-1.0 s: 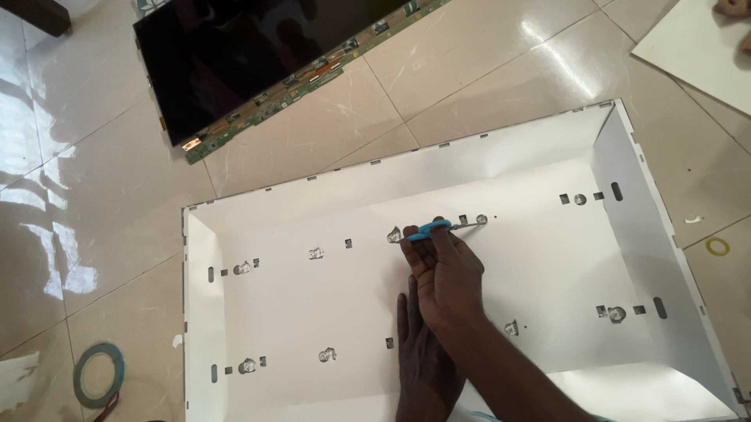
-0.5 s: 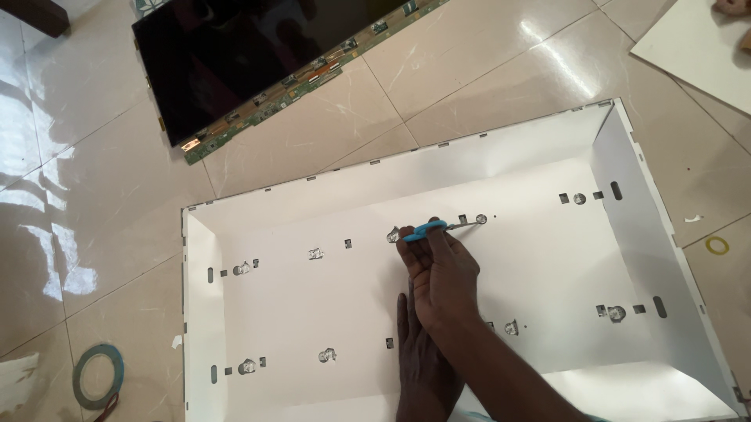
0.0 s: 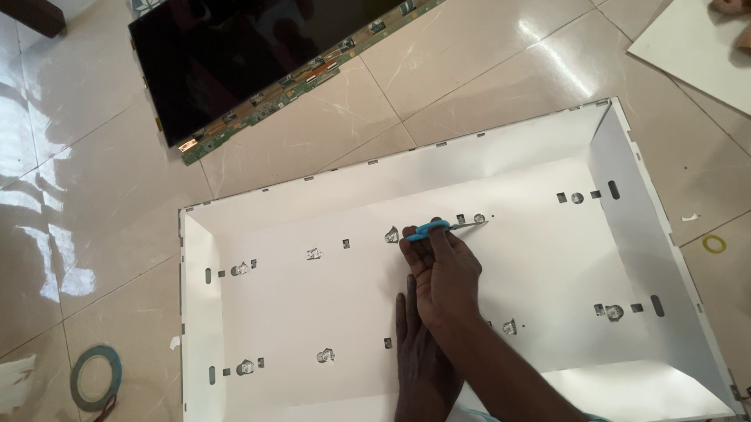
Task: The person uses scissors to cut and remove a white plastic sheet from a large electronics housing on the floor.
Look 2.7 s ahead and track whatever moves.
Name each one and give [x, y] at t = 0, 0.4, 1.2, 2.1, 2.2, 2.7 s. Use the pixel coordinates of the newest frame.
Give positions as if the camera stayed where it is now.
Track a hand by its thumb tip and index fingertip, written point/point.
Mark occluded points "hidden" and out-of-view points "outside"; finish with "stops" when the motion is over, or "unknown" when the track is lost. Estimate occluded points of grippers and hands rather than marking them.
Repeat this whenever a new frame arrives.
blue-handled scissors: [442, 229] [440, 230] [446, 242] [497, 268] stops
right hand: [438, 226]/[428, 228] [435, 230]/[426, 230] [446, 240]/[433, 244] [511, 269]/[489, 276] stops

